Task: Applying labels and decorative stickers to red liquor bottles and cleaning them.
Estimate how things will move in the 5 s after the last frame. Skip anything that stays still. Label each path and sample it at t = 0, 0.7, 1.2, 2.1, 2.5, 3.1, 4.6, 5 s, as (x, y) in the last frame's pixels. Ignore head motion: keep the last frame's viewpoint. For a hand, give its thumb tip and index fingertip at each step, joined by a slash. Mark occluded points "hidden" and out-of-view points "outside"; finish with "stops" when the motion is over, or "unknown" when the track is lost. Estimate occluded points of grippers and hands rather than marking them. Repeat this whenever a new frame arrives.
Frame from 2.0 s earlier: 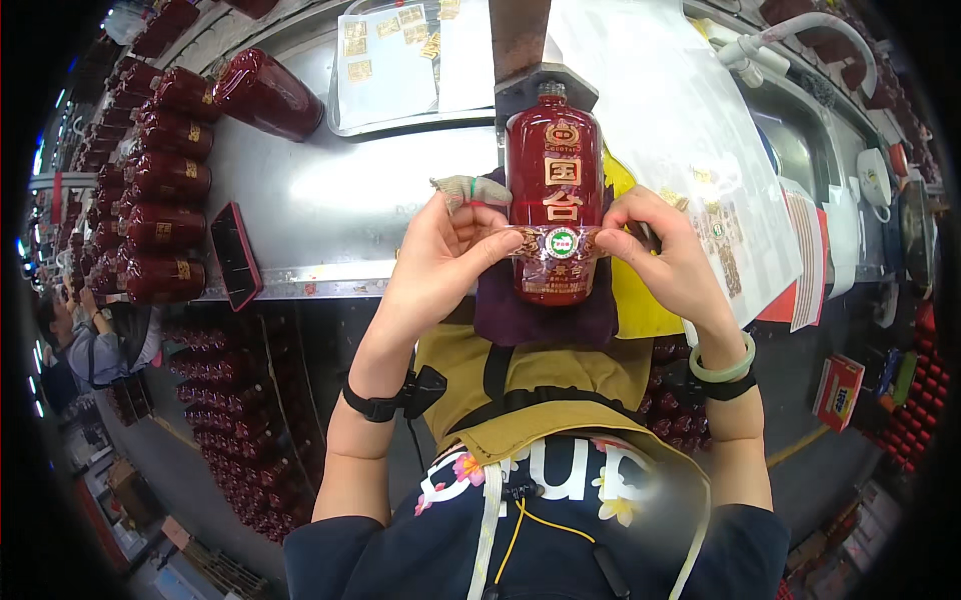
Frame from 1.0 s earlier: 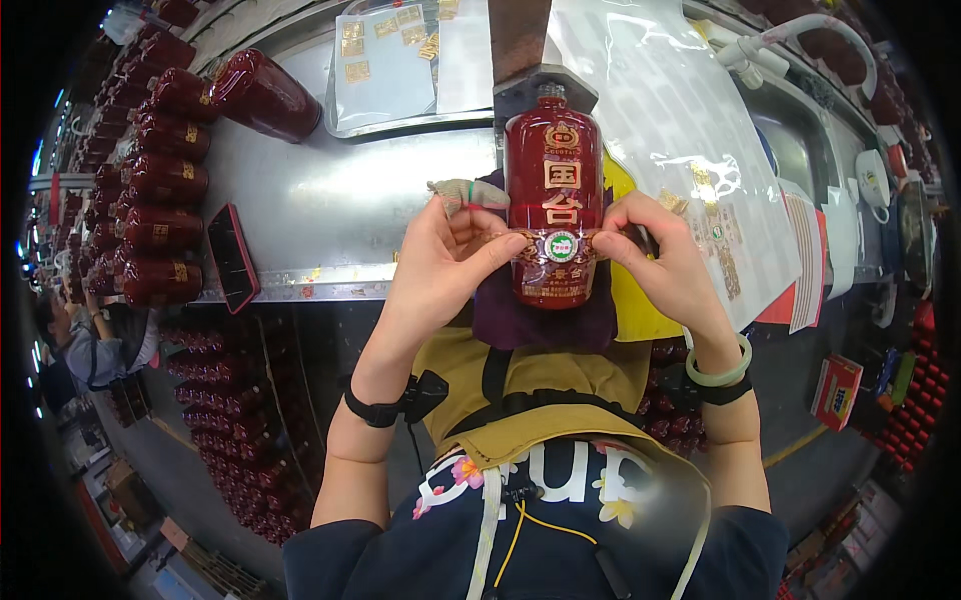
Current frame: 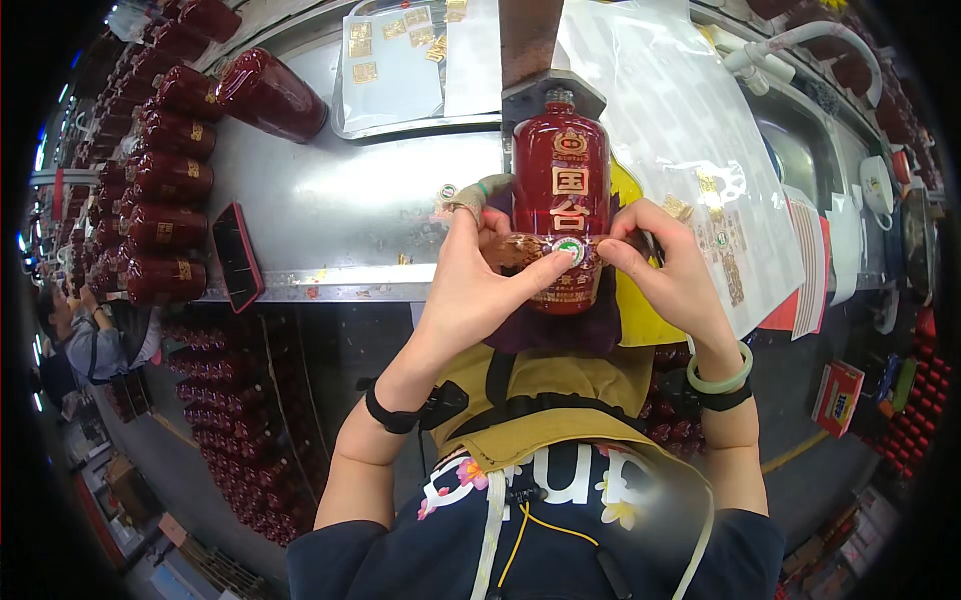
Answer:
dark flat scraper: (643, 244) (566, 214) (639, 245) (634, 246) (634, 242) (577, 267) (596, 274) (661, 277)
left hand: (567, 256)/(503, 231) (550, 262)/(504, 223) (543, 269)/(506, 197) (543, 277)/(507, 203) (538, 276)/(506, 187) (544, 278)/(505, 207) (519, 253)/(506, 198) (513, 240)/(505, 213)
right hand: (599, 254)/(613, 245) (608, 255)/(573, 225) (584, 275)/(603, 203) (579, 282)/(596, 198) (585, 278)/(599, 197) (634, 279)/(607, 262) (597, 324)/(581, 317) (606, 300)/(633, 229)

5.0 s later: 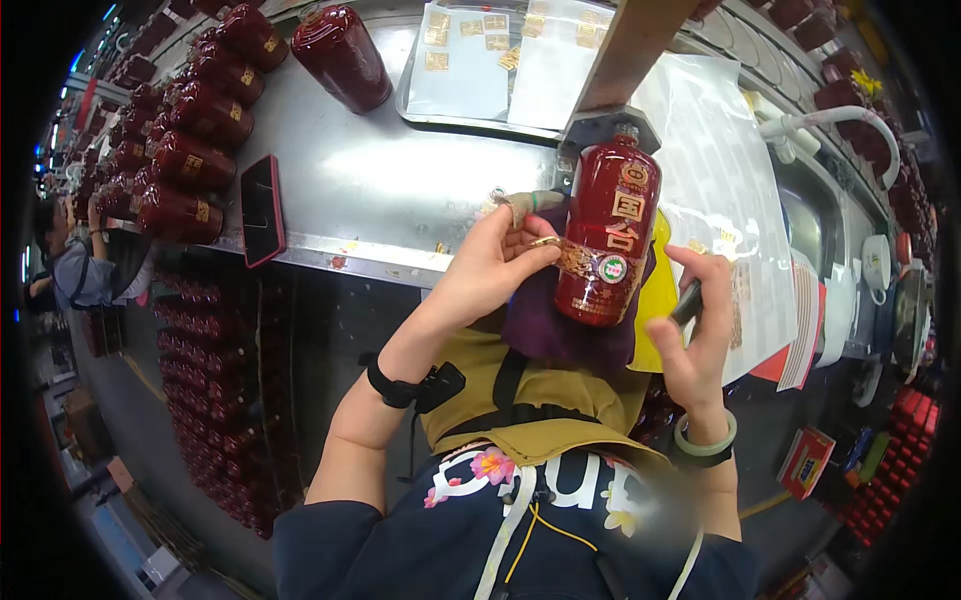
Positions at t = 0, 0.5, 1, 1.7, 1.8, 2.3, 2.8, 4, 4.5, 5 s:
gold band label with green seal: (607, 267) (613, 270) (594, 265) (586, 270) stops
dark flat scraper: (686, 304) hidden hidden (656, 283) (656, 283) (652, 287) (642, 273) (625, 262) (637, 274) (640, 275)
left hand: (552, 250)/(547, 224) (592, 338)/(572, 246) (583, 320)/(570, 232) (566, 306)/(562, 243) (566, 305)/(561, 243) (584, 326)/(609, 260) (571, 309)/(575, 234) (571, 290)/(565, 214) (584, 300)/(556, 213) (576, 302)/(556, 214)
right hand: (635, 318)/(669, 259) (584, 306)/(659, 221) (599, 321)/(656, 222) (611, 276)/(636, 225) (610, 275)/(635, 225) (656, 263)/(646, 227) (649, 262)/(656, 245) (628, 298)/(622, 282) (630, 313)/(622, 297) (636, 308)/(637, 291)

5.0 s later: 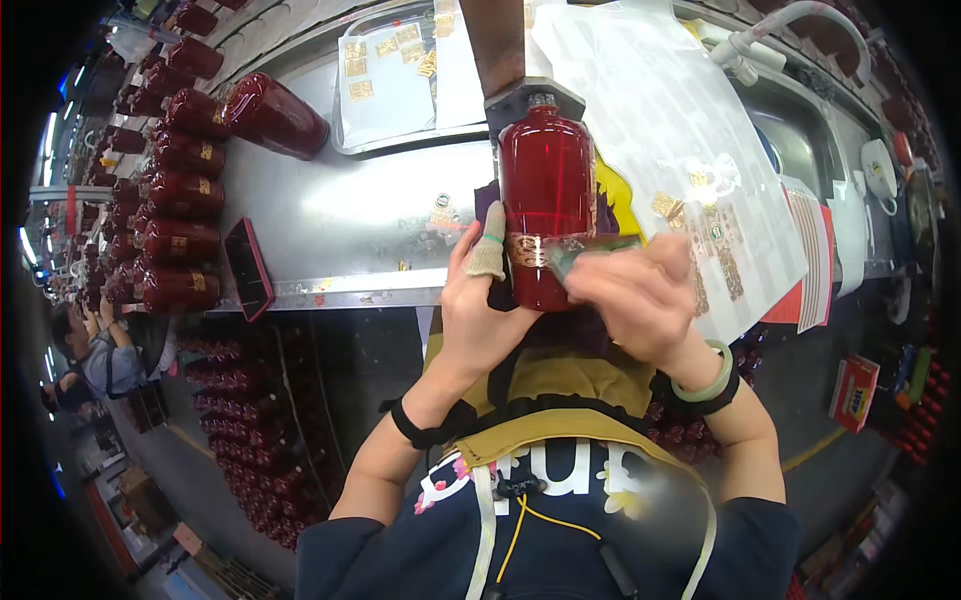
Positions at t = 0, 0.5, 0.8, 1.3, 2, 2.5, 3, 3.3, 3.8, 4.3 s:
gold band label with green seal: (541, 250) (543, 252) (561, 252) (565, 253) (554, 250) (557, 249) (556, 242) stops
dark flat scraper: (589, 250) (588, 250) (552, 316) (633, 237) (620, 164) (567, 155) (611, 220) (632, 233) (625, 242) (596, 276)
left hand: (546, 289)/(497, 208) (549, 295)/(516, 226) (544, 286)/(505, 213) (547, 297)/(538, 238) (549, 284)/(571, 240) (550, 292)/(501, 220) (538, 298)/(499, 217) (533, 280)/(497, 195) (527, 261)/(503, 194) (520, 253)/(505, 193)
right hand: (596, 285)/(584, 269) (588, 304)/(569, 282) (575, 344)/(549, 328) (636, 239)/(654, 224) (621, 172)/(625, 145) (578, 169)/(574, 143) (616, 227)/(621, 209) (650, 229)/(642, 210) (630, 238)/(625, 201) (599, 322)/(583, 308)

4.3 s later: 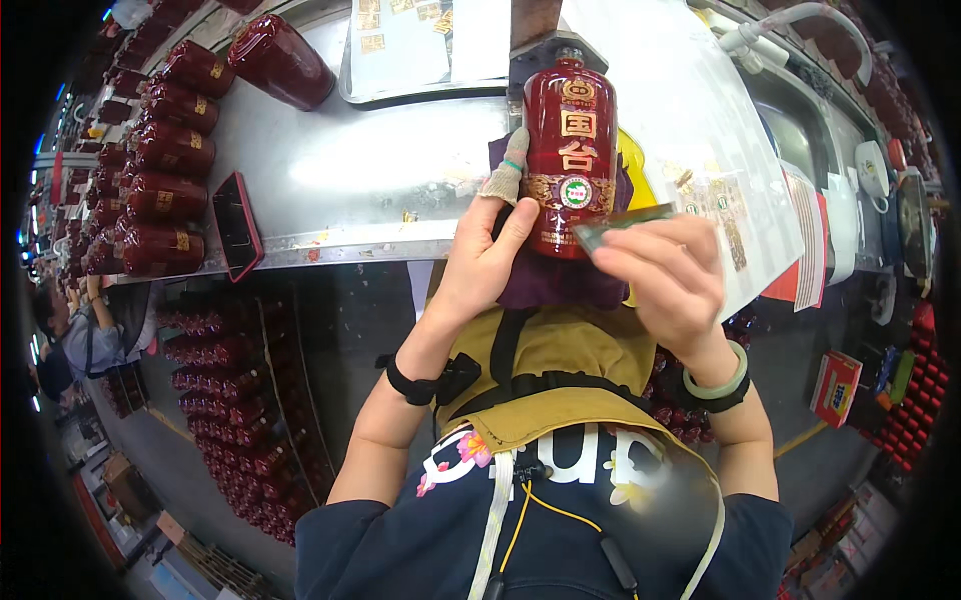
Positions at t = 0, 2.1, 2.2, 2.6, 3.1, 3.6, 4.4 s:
red liquor bottle: (571, 156) (560, 159) (561, 159) (555, 156) (550, 162) (563, 157) (564, 158)
gold band label with green seal: (574, 192) (559, 201) (561, 202) (551, 203) (541, 207) (562, 200) (565, 204)
dark flat scraper: (619, 226) (622, 140) (597, 153) (560, 243) (604, 178) (558, 273) (572, 256)
left hand: (536, 205)/(520, 147) (559, 251)/(518, 157) (560, 250)/(519, 157) (536, 253)/(500, 162) (544, 245)/(505, 160) (555, 241)/(509, 151) (553, 249)/(517, 168)
right hand: (620, 274)/(607, 256) (597, 204)/(596, 184) (599, 213)/(593, 196) (588, 255)/(579, 246) (610, 216)/(604, 198) (597, 265)/(586, 253) (600, 276)/(585, 264)

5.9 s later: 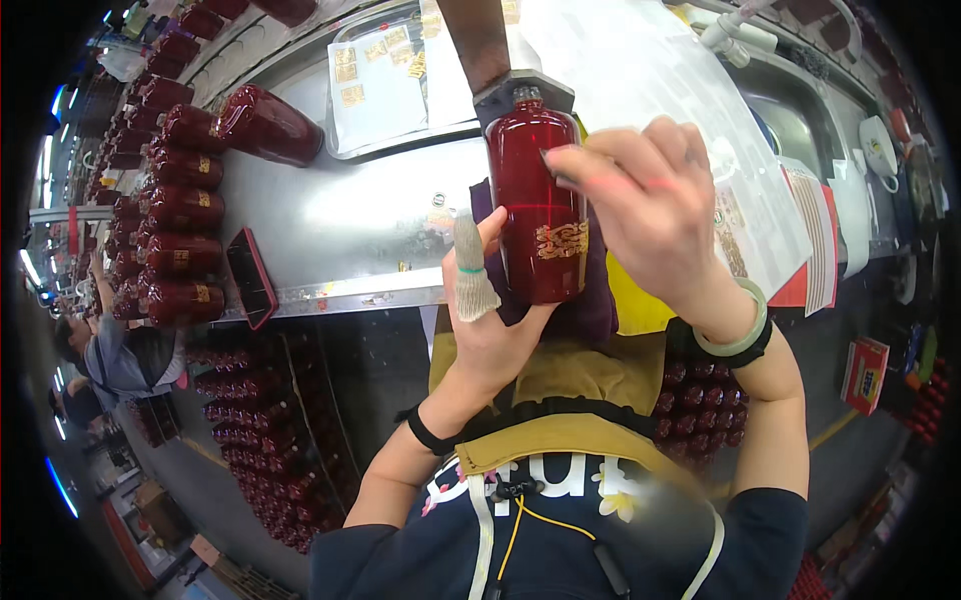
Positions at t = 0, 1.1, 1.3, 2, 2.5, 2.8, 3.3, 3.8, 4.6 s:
gold band label with green seal: (562, 240) (540, 241) (553, 238) (556, 244) (562, 241) (564, 243) hidden hidden hidden
dark flat scraper: (562, 168) (565, 339) (583, 270) (650, 158) (603, 301) (575, 324) (640, 253) (614, 180) (617, 182)
square gold character sticker: hidden hidden hidden hidden hidden hidden (527, 197) (552, 198) (548, 188)
left hand: (551, 287)/(494, 213) (526, 285)/(501, 220) (536, 287)/(501, 216) (429, 149)/(374, 109) (440, 144)/(421, 137) (404, 146)/(418, 131) (539, 219)/(488, 139) (537, 194)/(490, 132) (525, 174)/(494, 127)
right hand: (578, 208)/(569, 173) (578, 331)/(555, 332) (591, 308)/(568, 291) (673, 147)/(657, 120) (547, 313)/(557, 261) (566, 301)/(541, 276) (593, 252)/(604, 212) (558, 176)/(577, 123) (555, 181)/(577, 128)

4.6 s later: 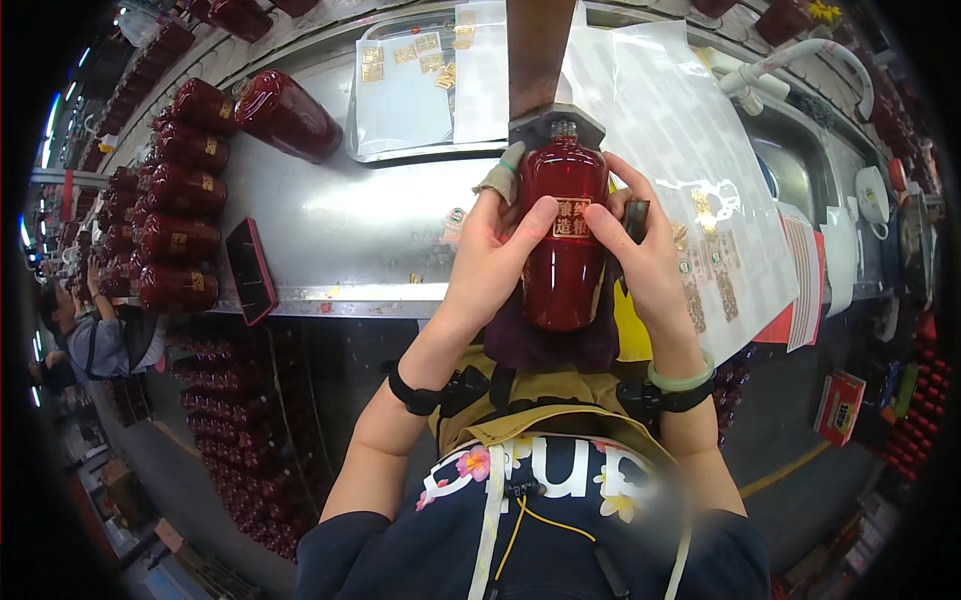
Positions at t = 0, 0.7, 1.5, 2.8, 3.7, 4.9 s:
dark flat scraper: (635, 220) (633, 224) hidden (649, 248) (557, 214) (629, 219)
left hand: (555, 205)/(524, 152) (560, 206)/(523, 154) (543, 196)/(519, 152) (526, 200)/(500, 154) (514, 229)/(479, 168) (555, 191)/(527, 145)
right hand: (581, 214)/(602, 163) (579, 225)/(601, 166) (612, 201)/(613, 165) (661, 228)/(653, 208) (589, 247)/(563, 232) (640, 231)/(646, 217)

